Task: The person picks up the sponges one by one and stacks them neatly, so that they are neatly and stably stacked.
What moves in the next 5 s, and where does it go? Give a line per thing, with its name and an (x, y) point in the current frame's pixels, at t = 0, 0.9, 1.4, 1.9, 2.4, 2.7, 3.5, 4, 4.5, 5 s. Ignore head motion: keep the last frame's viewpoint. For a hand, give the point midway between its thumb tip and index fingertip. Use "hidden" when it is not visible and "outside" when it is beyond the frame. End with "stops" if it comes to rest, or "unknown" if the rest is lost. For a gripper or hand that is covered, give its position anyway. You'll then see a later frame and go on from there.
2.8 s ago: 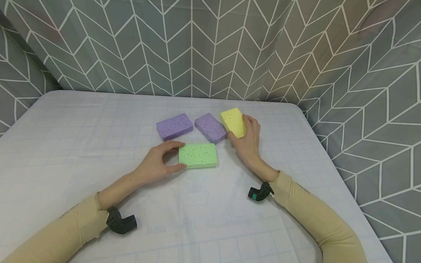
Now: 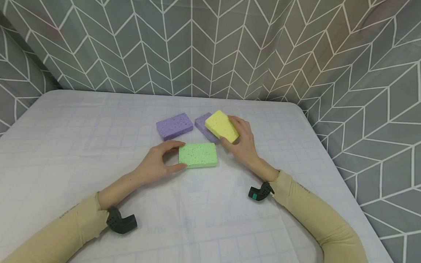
yellow sponge: (222, 127) (218, 130) (216, 132) (214, 136) (212, 138) (211, 140) (210, 142) stops
right hand: (223, 127) (219, 130) (217, 133) (215, 136) (214, 140) (213, 141) (212, 143) stops

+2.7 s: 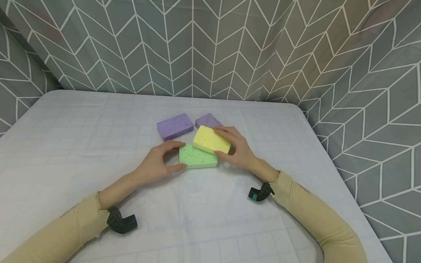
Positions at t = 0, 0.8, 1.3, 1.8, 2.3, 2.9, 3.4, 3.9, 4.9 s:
yellow sponge: (212, 140) (211, 143) (211, 144) (209, 144) (208, 145) stops

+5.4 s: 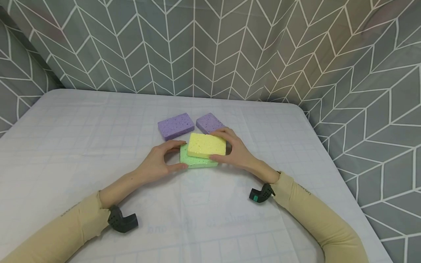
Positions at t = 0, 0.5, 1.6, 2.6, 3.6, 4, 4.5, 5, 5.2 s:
yellow sponge: (207, 146) (206, 147) (204, 149) (202, 151) stops

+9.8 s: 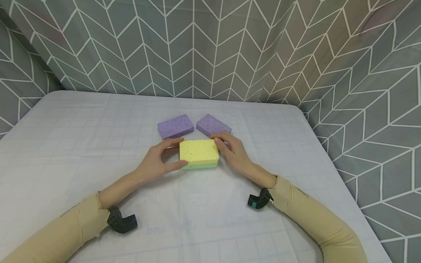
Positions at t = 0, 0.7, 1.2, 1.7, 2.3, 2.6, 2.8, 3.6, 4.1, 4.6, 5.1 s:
right hand: (213, 139) (215, 139) (216, 138) (220, 134) stops

